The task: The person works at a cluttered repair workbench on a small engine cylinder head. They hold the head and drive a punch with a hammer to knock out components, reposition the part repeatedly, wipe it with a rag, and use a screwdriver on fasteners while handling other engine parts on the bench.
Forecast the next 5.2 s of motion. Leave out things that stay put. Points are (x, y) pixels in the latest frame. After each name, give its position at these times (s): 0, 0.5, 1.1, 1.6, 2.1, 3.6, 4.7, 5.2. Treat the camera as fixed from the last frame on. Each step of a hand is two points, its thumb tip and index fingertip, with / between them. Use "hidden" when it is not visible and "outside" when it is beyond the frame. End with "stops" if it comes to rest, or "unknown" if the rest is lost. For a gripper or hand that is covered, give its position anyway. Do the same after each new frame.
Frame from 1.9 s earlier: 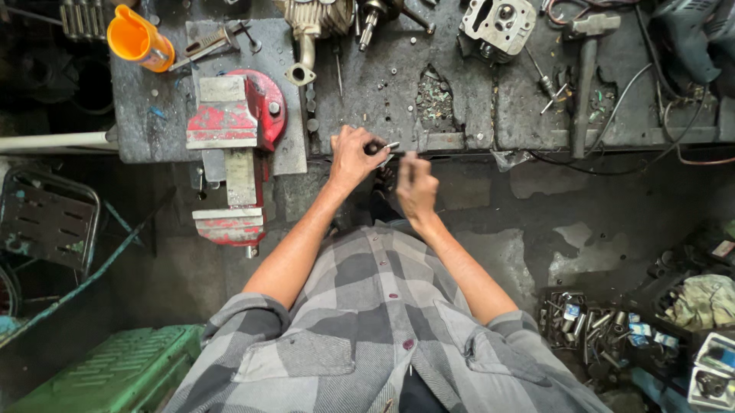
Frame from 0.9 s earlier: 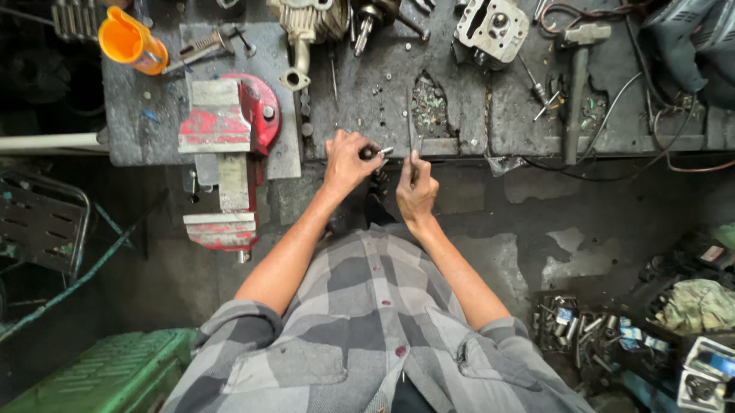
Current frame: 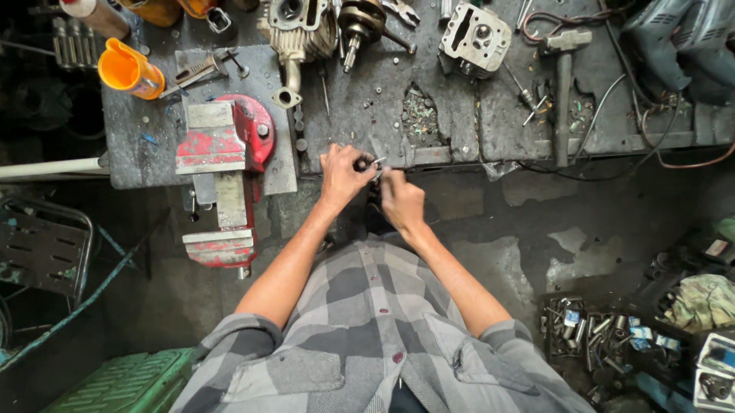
thin metal hand file: (380, 158) (403, 152) (379, 145) (401, 152) (401, 147) (395, 153) (397, 150) (387, 151)

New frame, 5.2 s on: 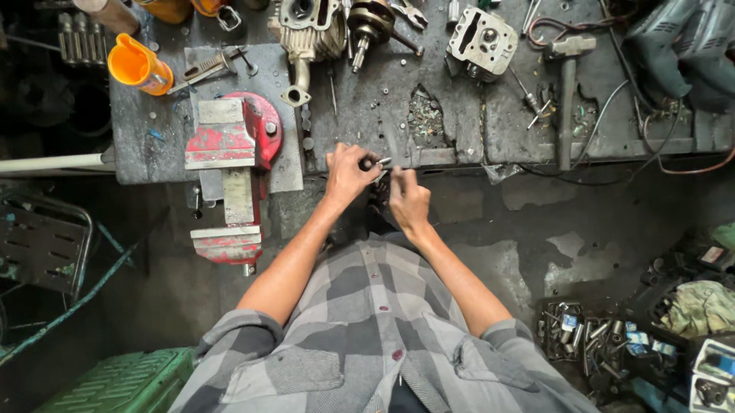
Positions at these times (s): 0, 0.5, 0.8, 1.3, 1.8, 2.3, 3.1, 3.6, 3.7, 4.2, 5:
small silver valve guide: (384, 161) (383, 162) (383, 161) (382, 161) (383, 159) (382, 162) (372, 162) (380, 198) (378, 212) (407, 233) (509, 162)
left hand: (378, 168)/(375, 158) (379, 169)/(377, 159) (380, 168)/(377, 159) (379, 167)/(374, 159) (379, 166)/(374, 160) (379, 167)/(373, 160) (368, 169)/(364, 158) (369, 207)/(367, 194) (371, 220)/(371, 208) (402, 239)/(408, 227) (517, 167)/(513, 154)
right hand: (395, 171)/(399, 174) (393, 174)/(398, 171) (392, 174)/(400, 171) (391, 174)/(398, 171) (387, 176)/(393, 175) (386, 179)/(393, 177) (394, 113)/(391, 102) (389, 204)/(387, 193) (384, 217)/(385, 209) (409, 236)/(412, 232) (507, 160)/(509, 157)

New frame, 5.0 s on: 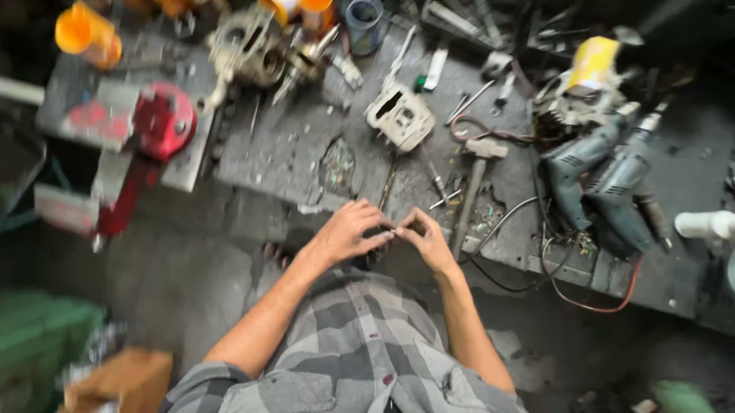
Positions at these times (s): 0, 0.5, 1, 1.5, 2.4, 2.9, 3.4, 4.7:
small silver valve guide: (393, 232) (321, 302) (291, 409) outside (227, 341) (214, 304) (238, 264) hidden
grey knitted rag: hidden hidden hidden hidden hidden hidden (356, 256) (294, 355)
left hand: (389, 238)/(389, 225) (312, 301)/(310, 299) (278, 410)/(284, 410) outside (239, 342)/(233, 348) (217, 292)/(213, 293) (238, 259)/(236, 262) (262, 366)/(275, 354)
right hand: (399, 231)/(403, 229) (322, 303)/(326, 295) outside/(296, 405) (316, 404)/(317, 397) (396, 220)/(409, 210) (385, 216)/(394, 212) (360, 287)/(364, 272) (288, 354)/(291, 336)

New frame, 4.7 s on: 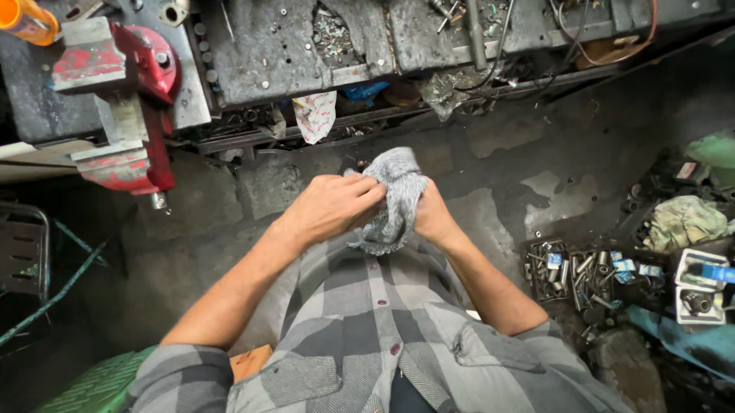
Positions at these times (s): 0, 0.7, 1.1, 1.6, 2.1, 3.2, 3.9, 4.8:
small silver valve guide: hidden hidden hidden hidden (338, 140) (380, 63) outside outside
grey knitted rag: (393, 200) (433, 180) (428, 175) (407, 167) (438, 162) hidden hidden hidden
small square aluminium cylinder head: outside outside outside outside outside outside outside (384, 39)
left hand: (373, 213)/(380, 193) (399, 187)/(394, 183) (404, 183)/(391, 195) (385, 185)/(381, 176) (331, 144)/(321, 148) (370, 63)/(360, 72) outside (363, 12)/(351, 8)
right hand: (387, 201)/(381, 188) (429, 196)/(437, 160) (403, 195)/(403, 166) (392, 190)/(384, 149) (444, 162)/(445, 167) (388, 81)/(385, 78) outside outside/(428, 0)

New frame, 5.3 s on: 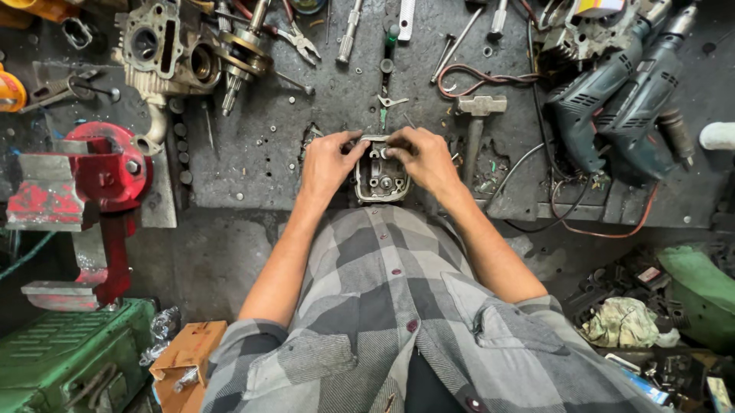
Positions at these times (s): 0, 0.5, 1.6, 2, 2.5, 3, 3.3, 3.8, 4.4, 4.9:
long steel punch: (350, 30) (350, 30) (350, 30) (350, 30) (350, 30) (350, 30) (350, 30) (331, 73) (399, 109) (400, 110)
left hand: (365, 142)/(357, 131) (365, 146)/(364, 132) (382, 147)/(387, 136) (388, 157)/(389, 140) (386, 156)/(385, 143) (354, 112)/(349, 94) (353, 56)/(340, 30) (322, 47)/(329, 33) (390, 91)/(422, 90) (392, 92)/(420, 91)
right hand: (391, 152)/(393, 139) (421, 143)/(410, 134) (414, 149)/(416, 132) (411, 150)/(412, 134) (410, 150)/(410, 135) (419, 146)/(420, 134) (423, 142)/(423, 132) (479, 142)/(477, 135) (459, 144)/(483, 126) (459, 138)/(484, 124)

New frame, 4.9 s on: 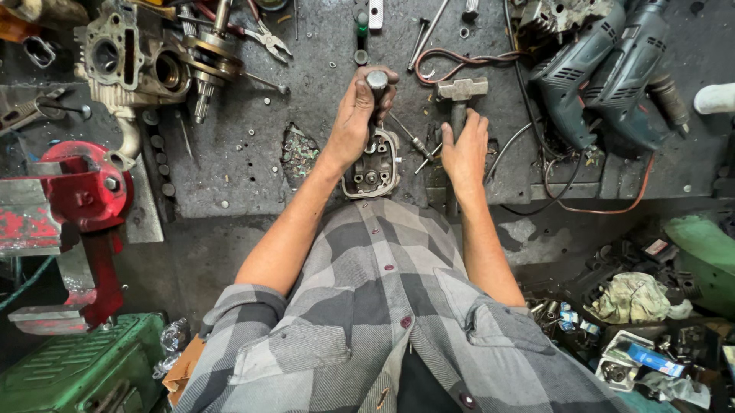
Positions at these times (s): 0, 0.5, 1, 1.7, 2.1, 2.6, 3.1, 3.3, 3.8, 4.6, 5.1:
long steel punch: (374, 101) (380, 102) (377, 98) (378, 104) (378, 107) (383, 104) (385, 105) (384, 106) (383, 108) (383, 109) (380, 117)
dark-handled hammer: (458, 128) (465, 137) (473, 124) (462, 139) (444, 146) (475, 71) (475, 139) (521, 75) (465, 144) (519, 125) (466, 145)
left hand: (363, 84)/(394, 80) (407, 104)/(386, 119) (401, 104)/(383, 116) (403, 109)/(386, 121) (402, 113)/(386, 122) (406, 117)/(381, 120) (405, 120)/(383, 124) (404, 119)/(380, 123) (404, 119)/(385, 122) (403, 120)/(386, 126) (399, 122)/(381, 133)
right hand: (445, 125)/(469, 109) (455, 106)/(452, 108) (437, 66)/(424, 88) (420, 75)/(410, 107) (404, 89)/(404, 117) (489, 9)/(442, 37) (445, 82)/(438, 103) (561, 34)/(504, 48) (431, 80)/(417, 92) (519, 40)/(480, 66) (421, 92)/(424, 126)

